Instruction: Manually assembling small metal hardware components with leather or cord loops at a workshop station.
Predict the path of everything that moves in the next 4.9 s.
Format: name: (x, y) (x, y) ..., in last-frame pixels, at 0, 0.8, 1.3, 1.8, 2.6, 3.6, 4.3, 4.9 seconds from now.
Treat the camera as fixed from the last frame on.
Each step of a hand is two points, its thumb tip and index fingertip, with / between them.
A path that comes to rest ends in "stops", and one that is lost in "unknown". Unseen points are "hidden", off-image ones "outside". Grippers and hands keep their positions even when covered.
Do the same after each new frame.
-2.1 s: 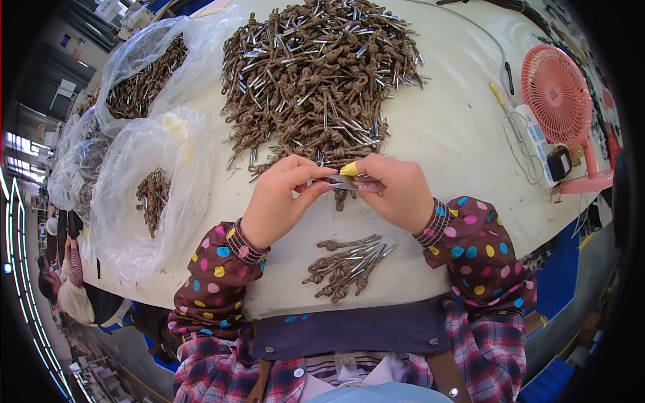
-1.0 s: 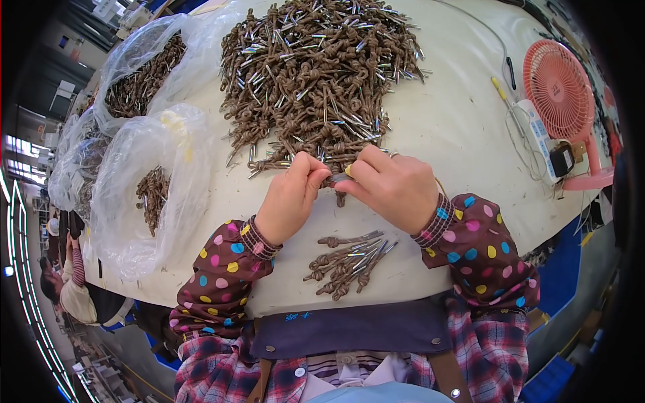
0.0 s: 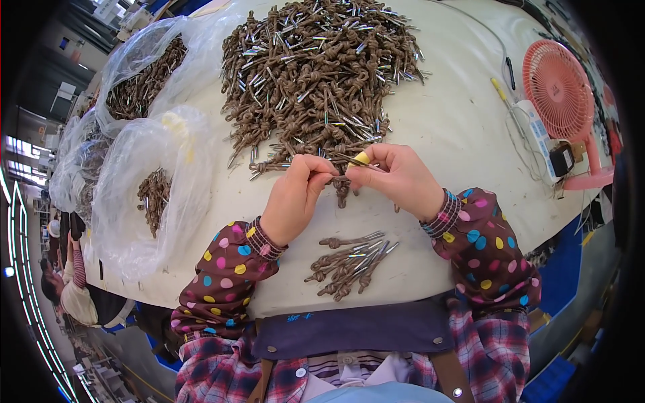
small pink-handled thread snips: (359, 164) (367, 171) (364, 173) (357, 190) (358, 171) (362, 186) (378, 157) (373, 164)
knotted brown cord with metal tips: (342, 179) (342, 177) (339, 179) (340, 188) (340, 179) (341, 190) (347, 229) (347, 229)
knotted brown cord with metal tips: hidden hidden hidden hidden hidden hidden (336, 158) (346, 170)
left hand: (328, 174)/(324, 168) (332, 175)/(329, 168) (319, 166)/(318, 160) (327, 191)/(337, 176) (317, 174)/(317, 166) (321, 171)/(317, 161) (313, 162)/(311, 155) (321, 170)/(325, 152)
right hand: (351, 171)/(357, 168) (351, 176)/(358, 165) (358, 178)/(360, 164) (356, 189)/(357, 178) (359, 183)/(373, 162) (356, 197)/(365, 182) (364, 169)/(370, 152) (358, 168)/(355, 164)

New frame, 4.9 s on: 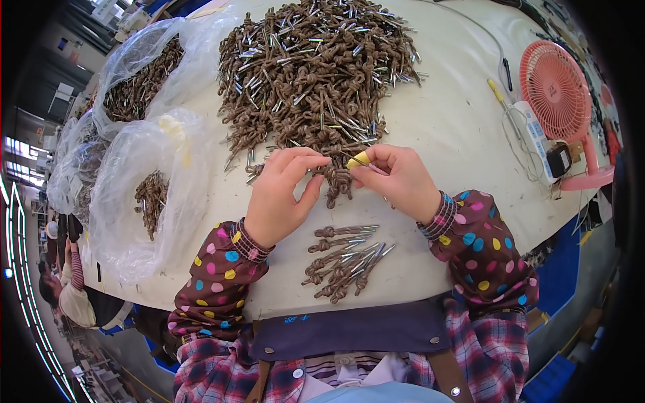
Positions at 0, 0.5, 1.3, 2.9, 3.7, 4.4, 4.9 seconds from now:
small pink-handled thread snips: (368, 166) (364, 176) (364, 158) (363, 169) (360, 172) (346, 182) (347, 184)
knotted brown cord with metal tips: (341, 172) (338, 181) (343, 181) (340, 183) (340, 185) (334, 187) (335, 190)
left hand: (316, 173)/(319, 155) (323, 187)/(325, 170) (329, 184)/(326, 178) (326, 182)/(320, 173) (335, 189)/(327, 183) (328, 181)/(318, 175) (329, 184)/(318, 179)
right hand: (353, 170)/(350, 167) (349, 179)/(353, 174) (350, 172)/(360, 181) (355, 168)/(362, 164) (346, 178)/(352, 167) (345, 193)/(369, 183) (347, 194)/(368, 183)

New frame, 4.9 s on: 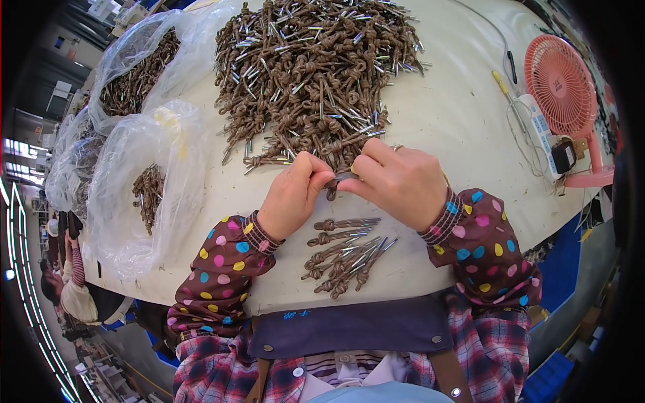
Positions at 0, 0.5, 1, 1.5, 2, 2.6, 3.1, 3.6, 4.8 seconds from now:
small pink-handled thread snips: (348, 175) (348, 174) (353, 172) (365, 168) (368, 182) (367, 170) (367, 166) (352, 177) (355, 212)
knotted brown cord with metal tips: (335, 181) (335, 181) (337, 179) (342, 174) (349, 191) (345, 179) (343, 176) (338, 180) (339, 224)
right hand: (348, 186)/(370, 175) (349, 186)/(372, 174) (353, 181)/(374, 164) (357, 176)/(364, 159) (363, 193)/(370, 174) (358, 178)/(365, 160) (357, 181)/(374, 154) (352, 185)/(374, 174) (356, 220)/(358, 197)

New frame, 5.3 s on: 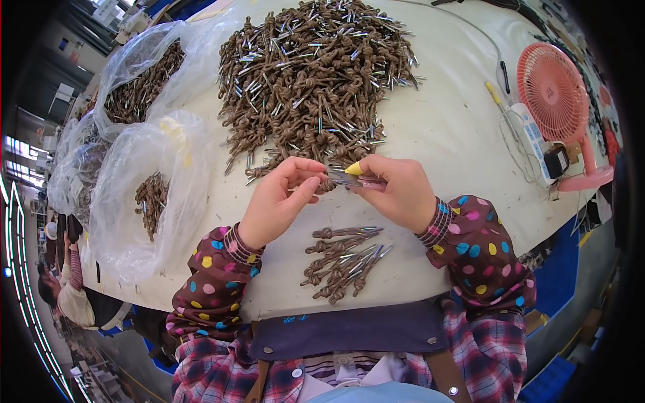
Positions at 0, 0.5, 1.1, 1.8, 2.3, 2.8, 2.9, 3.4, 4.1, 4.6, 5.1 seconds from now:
small pink-handled thread snips: (356, 180) (354, 178) (349, 184) (364, 169) (356, 181) (367, 172) (366, 172) (366, 172) (343, 186) (359, 198) (373, 172)
knotted brown cord with metal tips: (330, 185) (335, 188) (331, 188) (342, 184) (340, 184) (340, 181) (337, 181) (339, 181) (333, 188) (340, 202) (342, 231)
left hand: (323, 185)/(327, 178) (324, 185)/(323, 180) (324, 178)/(321, 182) (325, 181)/(324, 175) (336, 197)/(332, 163) (320, 184)/(328, 175) (321, 183)/(326, 175) (319, 183)/(318, 175) (325, 189)/(323, 181) (298, 161)/(298, 154) (339, 179)/(343, 166)
right hand: (355, 187)/(355, 171) (343, 186)/(346, 187) (345, 193)/(366, 183) (353, 175)/(365, 161) (352, 185)/(359, 169) (349, 178)/(358, 169) (347, 179)/(357, 170) (354, 185)/(368, 161) (350, 195)/(365, 183) (353, 207)/(358, 191) (359, 187)/(369, 174)

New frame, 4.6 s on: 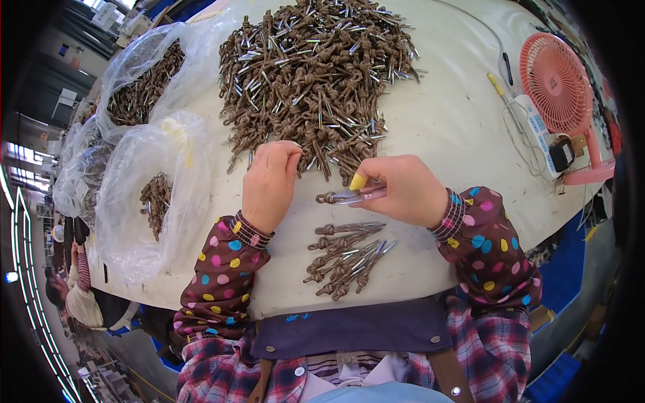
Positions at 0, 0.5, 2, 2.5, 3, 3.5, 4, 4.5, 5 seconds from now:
small pink-handled thread snips: (361, 194) (375, 168) (372, 158) (363, 171) (372, 167) (362, 168) (354, 175) (344, 173) (343, 174)
knotted brown cord with metal tips: (342, 198) (344, 228) stops
knotted brown cord with metal tips: hidden (355, 175) (348, 168) (343, 173) (344, 173) (340, 173) (334, 177) stops
left hand: (299, 159)/(299, 151) (342, 175)/(345, 162) (331, 183)/(338, 159) (330, 180)/(333, 155) (324, 176)/(329, 167) (323, 172)/(324, 166) stops
right hand: (355, 204)/(360, 188) (361, 183)/(371, 170) (357, 167)/(362, 168) (356, 175)/(360, 164) (354, 171)/(360, 166) (352, 170)/(358, 167) (346, 186)/(363, 165) (349, 181)/(364, 173) (350, 182)/(365, 175)

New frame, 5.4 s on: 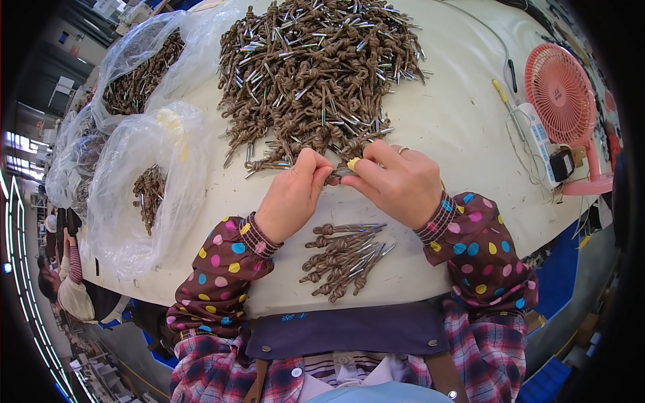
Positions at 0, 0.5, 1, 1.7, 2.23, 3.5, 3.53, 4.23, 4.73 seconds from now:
small pink-handled thread snips: (344, 172) (345, 173) (343, 175) (365, 167) (363, 169) (346, 175) (346, 175) (368, 171) (379, 168)
knotted brown cord with metal tips: (335, 179) (334, 181) (335, 183) (346, 174) (346, 177) (337, 178) (337, 178) (342, 174) (345, 229)
left hand: (325, 169)/(320, 166) (328, 170)/(320, 165) (328, 170)/(321, 166) (338, 185)/(339, 160) (335, 181)/(337, 168) (330, 171)/(325, 170) (330, 171)/(325, 170) (289, 143)/(285, 135) (340, 169)/(346, 156)

